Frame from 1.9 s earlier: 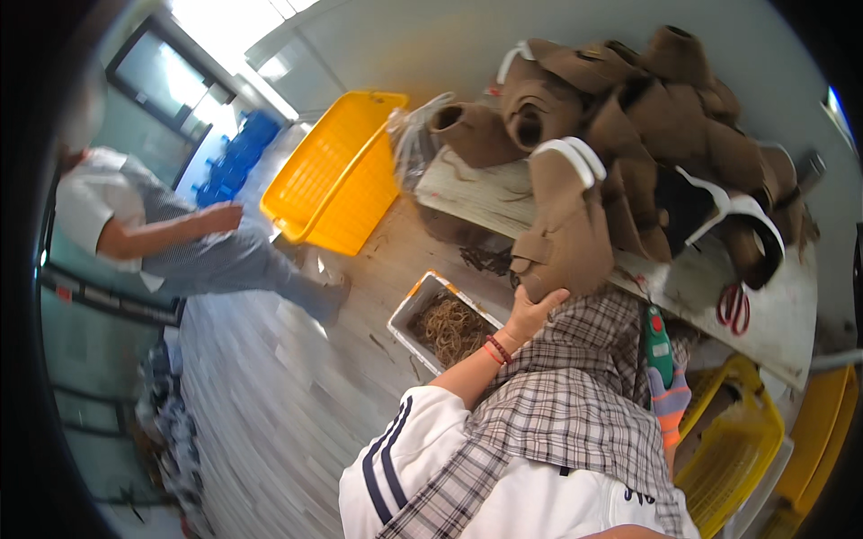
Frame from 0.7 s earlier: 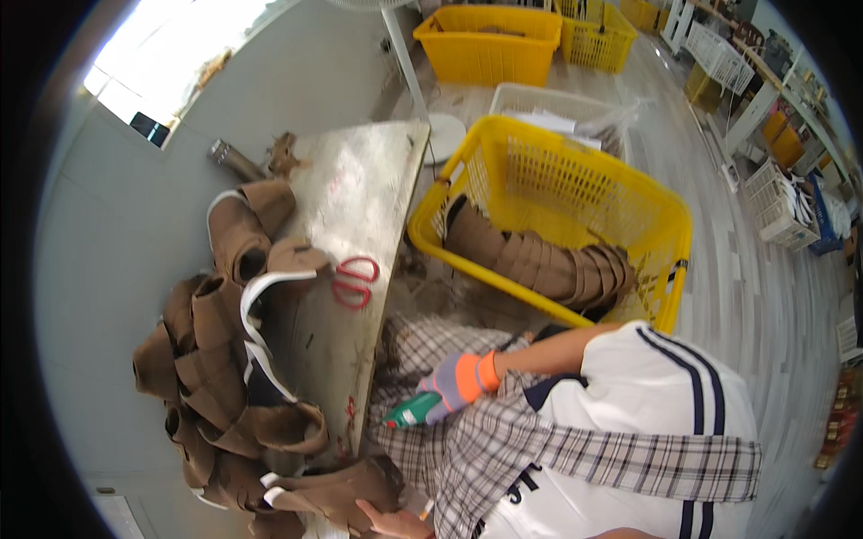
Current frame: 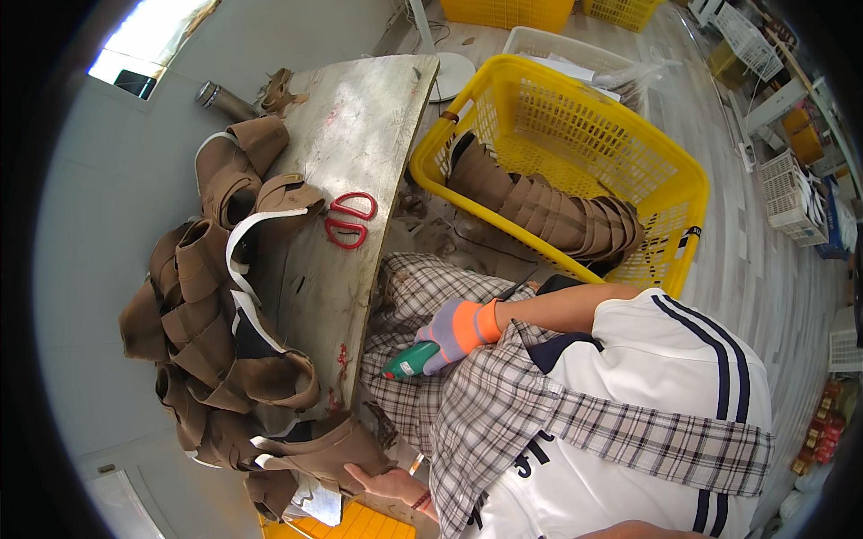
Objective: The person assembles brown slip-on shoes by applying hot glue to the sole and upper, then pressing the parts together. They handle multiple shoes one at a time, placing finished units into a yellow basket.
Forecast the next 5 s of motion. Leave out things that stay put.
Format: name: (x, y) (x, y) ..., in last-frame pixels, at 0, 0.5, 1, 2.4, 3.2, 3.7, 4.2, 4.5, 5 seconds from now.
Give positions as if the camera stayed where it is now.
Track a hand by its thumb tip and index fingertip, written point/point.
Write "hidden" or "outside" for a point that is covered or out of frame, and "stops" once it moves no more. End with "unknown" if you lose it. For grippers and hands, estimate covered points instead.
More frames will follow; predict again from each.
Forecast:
green handheld electric tool: (411, 360) (412, 360) (411, 359) (420, 324) (413, 343) (365, 409) (356, 410) (346, 407) (325, 401)
nested bunch of brown shoe uppers: (328, 451) (327, 453) (331, 454) (322, 446) (333, 468) (327, 484) (317, 474) (313, 466) (314, 447)
left hand: (350, 469)/(346, 459) (349, 470)/(345, 459) (357, 469)/(351, 454) (353, 451)/(343, 442) (366, 470)/(346, 469) (372, 490)/(347, 491) (370, 471)/(350, 474) (383, 448)/(364, 452) (399, 434)/(380, 438)
right hand: (431, 374)/(426, 342) (431, 373)/(427, 343) (427, 371)/(428, 346) (435, 327)/(428, 307) (433, 352)/(416, 324) (400, 416)/(362, 388) (392, 422)/(353, 389) (381, 420)/(349, 385) (358, 415)/(338, 379)

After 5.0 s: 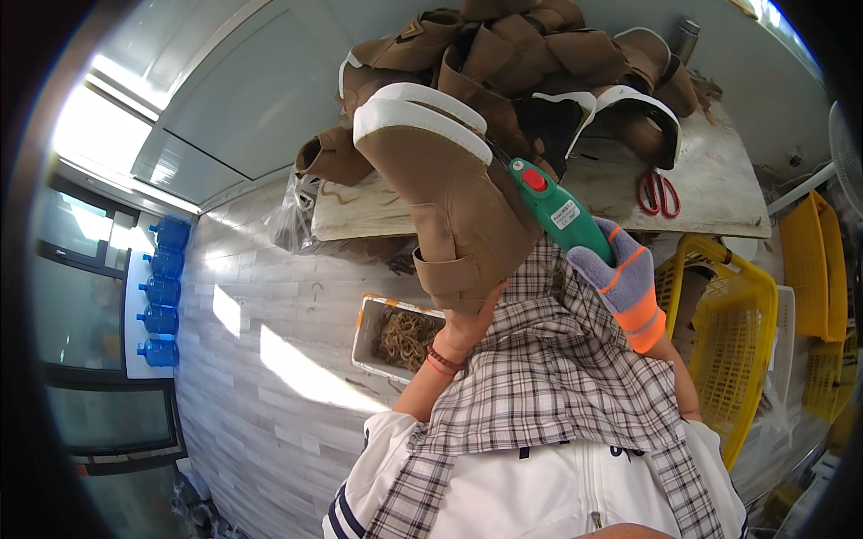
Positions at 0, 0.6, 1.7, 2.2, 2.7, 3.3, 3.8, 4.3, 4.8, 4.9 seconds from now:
green handheld electric tool: (560, 213) (573, 248) (519, 271) (572, 251) (631, 248) (639, 206) (625, 206) (619, 244) (632, 253) (634, 251)
nested bunch of brown shoe uppers: (452, 199) (406, 228) (415, 239) (361, 111) outside outside (443, 103) outside outside (573, 1)
left hand: (498, 289)/(491, 271) (333, 244)/(345, 224) (348, 261)/(363, 232) (360, 160)/(341, 122) (596, 14)/(564, 3) outside (350, 117)/(362, 96) outside outside outside
right hand: (568, 252)/(578, 222) (577, 284)/(594, 234) (533, 314)/(545, 245) (574, 296)/(596, 240) (625, 282)/(644, 249) (633, 244)/(650, 217) (619, 242)/(650, 202) (613, 276)/(635, 242) (629, 282)/(643, 255) (631, 280)/(643, 256)

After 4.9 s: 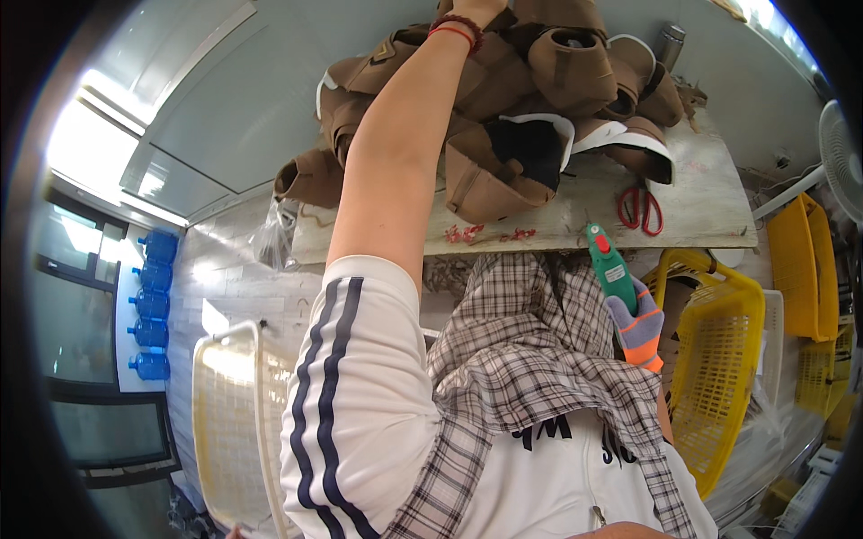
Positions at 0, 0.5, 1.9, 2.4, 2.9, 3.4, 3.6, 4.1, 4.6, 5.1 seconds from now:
green handheld electric tool: (612, 269) (615, 264) (594, 279) (578, 276) (585, 265) (606, 258) (598, 272) (589, 283) (576, 229) (543, 172)
brown shoe upper with white trim: (500, 168) (502, 171) (507, 237) (505, 221) (507, 220) (500, 230) (477, 234) (433, 216) outside (450, 21)
left hand: outside (443, 199)/(450, 199) (501, 266)/(496, 240) (504, 270)/(499, 247) (508, 284)/(517, 272) (483, 270)/(484, 248) (382, 210)/(422, 190) (357, 196)/(377, 175) (382, 16)/outside (429, 66)/(419, 45)
right hand: (609, 299)/(621, 274) (619, 291)/(621, 277) (594, 311)/(608, 287) (579, 314)/(592, 278) (585, 303)/(599, 273) (605, 290)/(614, 269) (595, 305)/(612, 274) (591, 318)/(616, 272) (566, 256)/(588, 235) (542, 203)/(558, 190)

